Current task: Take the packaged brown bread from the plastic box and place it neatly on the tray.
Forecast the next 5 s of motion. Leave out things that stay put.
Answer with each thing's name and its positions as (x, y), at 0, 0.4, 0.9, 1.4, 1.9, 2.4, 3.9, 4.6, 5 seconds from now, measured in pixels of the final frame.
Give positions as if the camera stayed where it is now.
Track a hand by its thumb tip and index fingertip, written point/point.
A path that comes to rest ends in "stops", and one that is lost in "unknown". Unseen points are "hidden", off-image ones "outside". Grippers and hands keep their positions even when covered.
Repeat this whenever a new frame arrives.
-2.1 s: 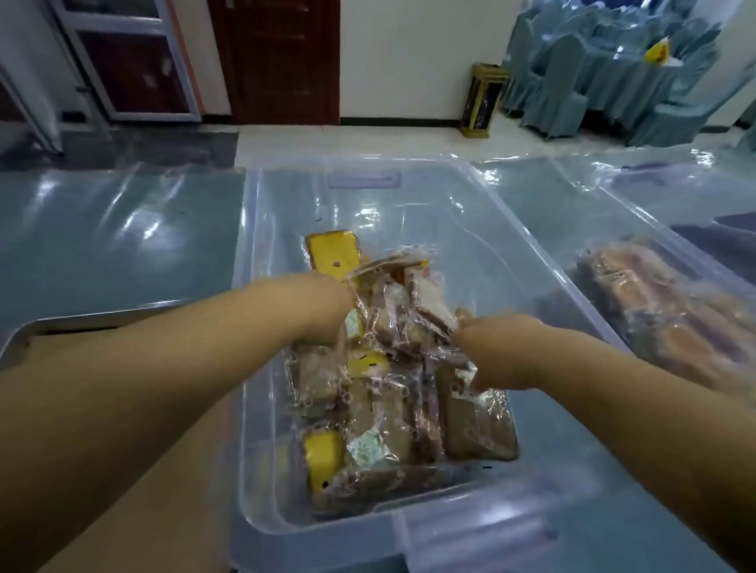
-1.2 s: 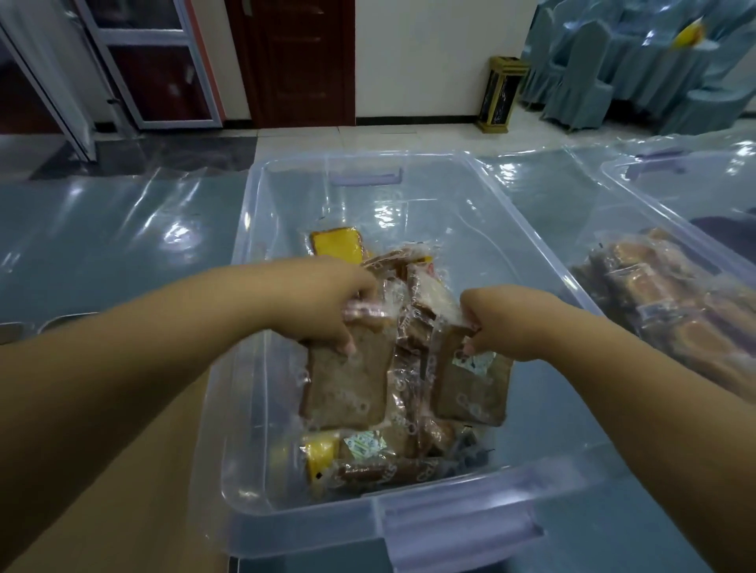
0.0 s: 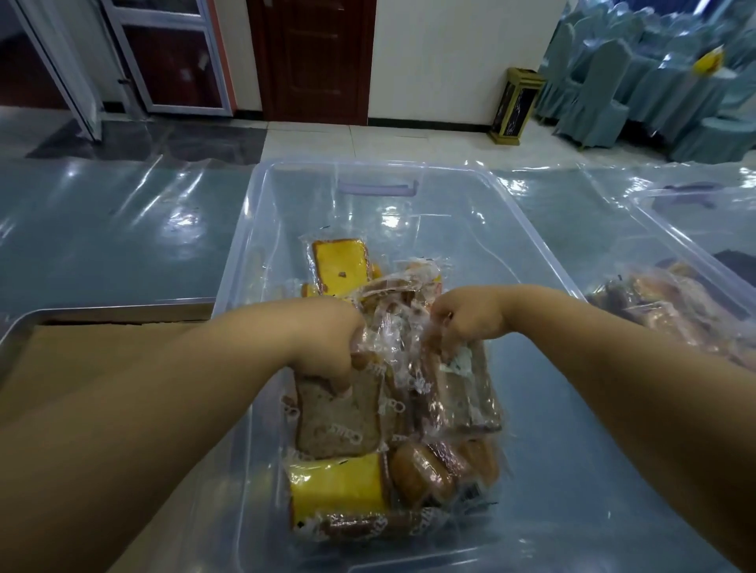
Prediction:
packaged brown bread slices: (338, 408) (332, 410) (328, 349) outside outside (127, 340) (149, 341) stops
packaged brown bread slices: (465, 388) (456, 398) (478, 339) (162, 246) outside (150, 345) (186, 343) stops
left hand: (354, 390)/(347, 352) (347, 398)/(346, 353) (337, 330)/(318, 293) outside outside (125, 367)/(108, 343) outside (345, 494)/(360, 441) (324, 514)/(349, 495)
right hand: (440, 354)/(444, 342) (432, 368)/(434, 340) (468, 305)/(497, 264) (216, 154)/(314, 92) outside/(44, 367) (150, 352)/(172, 341) outside/(3, 413) (413, 460)/(409, 367) (448, 427)/(435, 374)

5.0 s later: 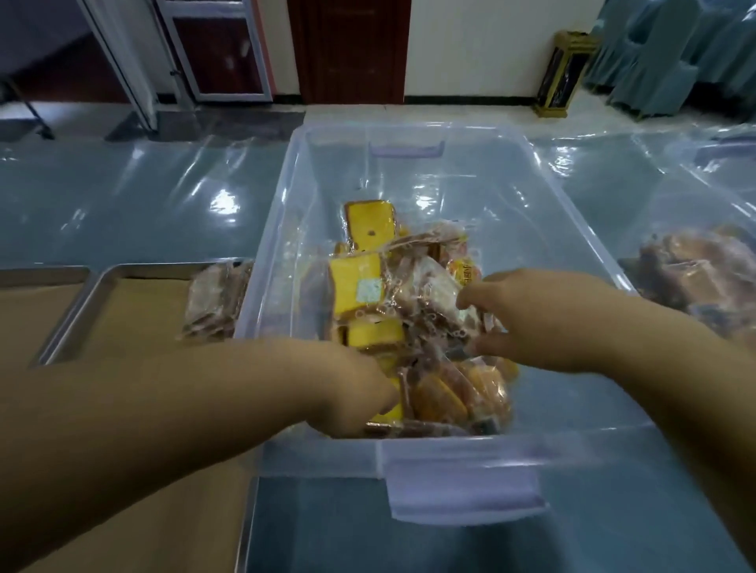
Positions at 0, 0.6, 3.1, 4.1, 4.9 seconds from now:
packaged brown bread slices: hidden (392, 340) (369, 266) (178, 181) (60, 314)
packaged brown bread slices: (435, 293) (443, 290) (426, 253) (356, 137) (125, 334)
left hand: (350, 414)/(373, 406) (394, 310)/(389, 309) (365, 233)/(349, 234) (122, 166)/(98, 166) (33, 320)/(8, 324)
right hand: (457, 342)/(449, 302) (462, 298)/(448, 267) (450, 232)/(448, 236) (361, 62)/(369, 62) (109, 308)/(117, 313)

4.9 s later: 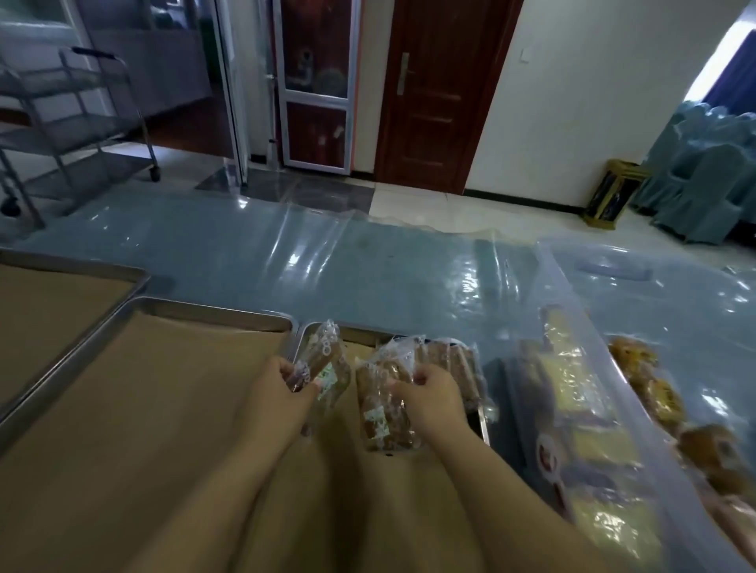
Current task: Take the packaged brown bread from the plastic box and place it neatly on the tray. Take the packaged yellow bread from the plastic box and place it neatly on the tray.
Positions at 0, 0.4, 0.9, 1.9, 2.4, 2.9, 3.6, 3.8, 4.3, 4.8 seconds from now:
packaged brown bread slices: (321, 372) (352, 348) (350, 360) (340, 355) stops
packaged brown bread slices: (385, 404) (387, 357) stops
packaged yellow bread slices: (632, 524) (632, 524) (632, 524) (632, 524) (632, 524) (632, 524) (640, 554) (669, 527) (608, 415) (588, 416)
packaged yellow bread slices: (648, 432) (648, 432) (648, 432) (648, 432) (648, 432) (648, 432) (648, 432) (648, 432) (645, 433) (621, 433)
left hand: (319, 377)/(301, 378) (358, 364)/(348, 347) (359, 404)/(360, 360) (492, 424)/(476, 391) outside (660, 495)/(651, 465) (659, 518)/(680, 496) (671, 477)/(698, 471) (594, 366)/(583, 359) (607, 415)/(583, 348)
right hand: (388, 379)/(401, 386) (374, 359)/(380, 349) (383, 390)/(391, 352) (520, 426)/(519, 387) outside (752, 434)/(730, 402) (709, 437)/(699, 417) (708, 439)/(698, 418) (665, 395)/(663, 388) (623, 401)/(611, 376)

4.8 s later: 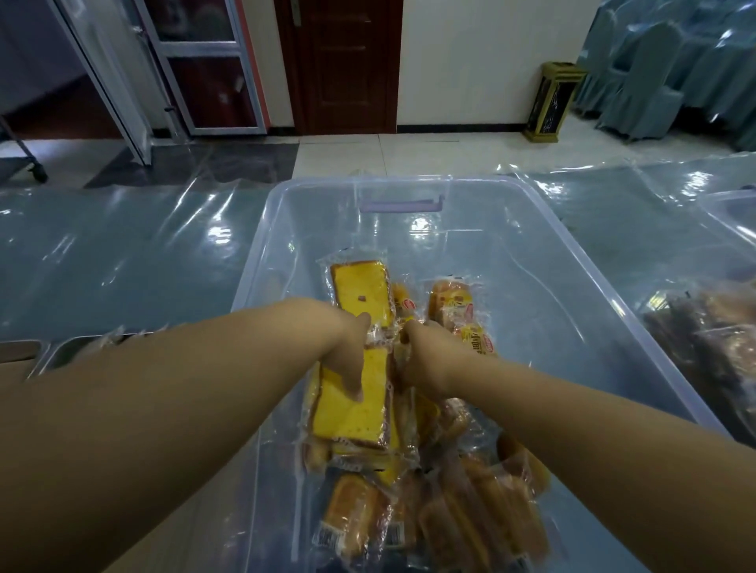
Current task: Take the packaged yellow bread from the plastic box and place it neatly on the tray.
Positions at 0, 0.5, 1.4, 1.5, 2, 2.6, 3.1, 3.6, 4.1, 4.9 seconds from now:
packaged yellow bread slices: (351, 399) (344, 387) (37, 368) outside outside outside outside outside outside outside
packaged yellow bread slices: (399, 408) (402, 402) hidden hidden hidden outside outside outside outside outside
left hand: (362, 397)/(366, 312) (348, 390)/(356, 325) outside outside outside outside outside outside outside outside
right hand: (401, 370)/(400, 338) (416, 358)/(417, 348) (434, 241)/(521, 158) (226, 302)/(286, 200) outside outside outside outside outside outside

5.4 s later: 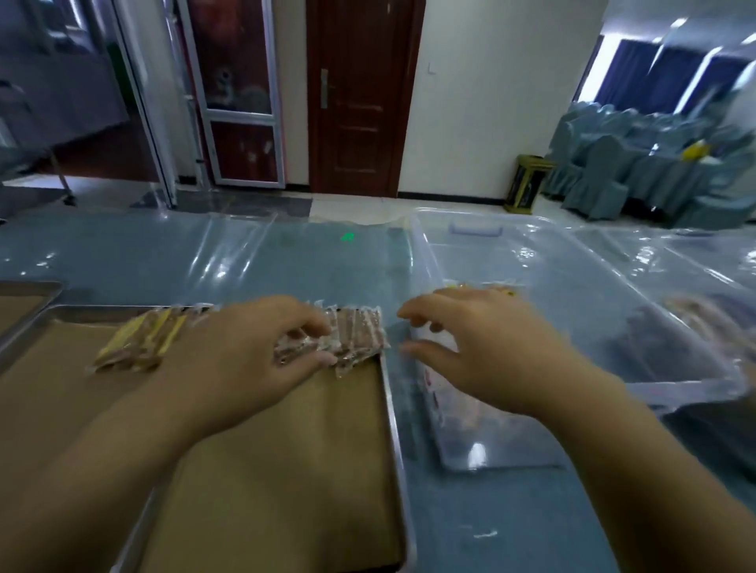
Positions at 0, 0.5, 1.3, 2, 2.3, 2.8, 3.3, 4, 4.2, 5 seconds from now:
packaged yellow bread with label: (487, 361) (487, 361) (486, 361) (528, 319) (529, 316) (532, 316) (537, 309) (534, 290) (544, 296) (546, 299)
packaged yellow bread slice: (443, 303) (443, 303) (443, 303) (444, 306) (437, 324) (440, 336) (468, 312) (509, 287) hidden hidden
left hand: (338, 359)/(334, 340) (495, 321)/(488, 304) (470, 317)/(470, 306) (451, 296)/(438, 284) (442, 309)/(434, 305) (454, 324)/(448, 300) (485, 301)/(477, 278) (501, 230)/(495, 256) (455, 295)/(453, 284) (455, 317)/(450, 301)
right hand: (393, 337)/(388, 305) (569, 325)/(560, 306) (491, 349)/(504, 341) (523, 306)/(525, 292) (524, 306)/(533, 291) (527, 304)/(531, 292) (529, 300)/(523, 285) (527, 277)/(531, 265) (539, 277)/(537, 269) (545, 279)/(544, 272)

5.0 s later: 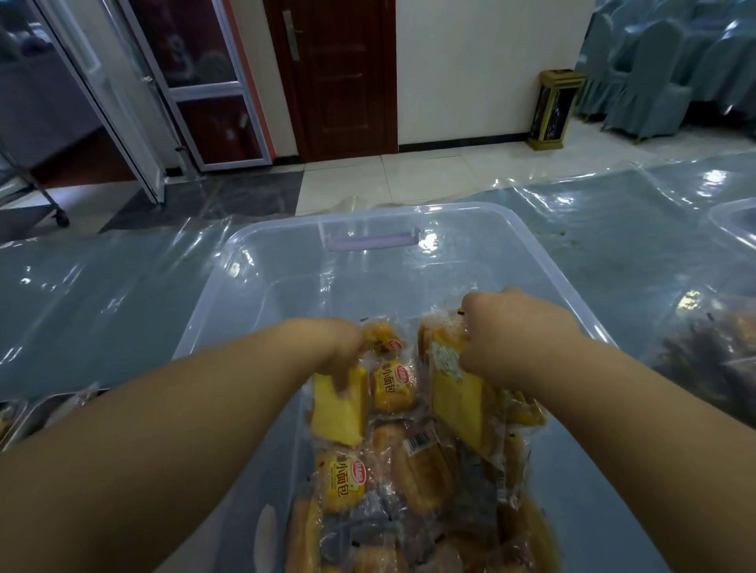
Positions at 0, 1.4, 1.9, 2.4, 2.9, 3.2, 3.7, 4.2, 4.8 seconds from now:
packaged yellow bread with label: (461, 396) (438, 329) hidden outside outside outside outside outside outside
packaged yellow bread slice: (339, 408) (290, 380) hidden hidden outside outside outside outside hidden
small packaged bun: (380, 339) (288, 291) hidden hidden outside outside outside outside outside
left hand: (344, 394)/(350, 359) (308, 341)/(260, 277) unknown
right hand: (471, 342)/(469, 327) (463, 276)/(465, 268) unknown

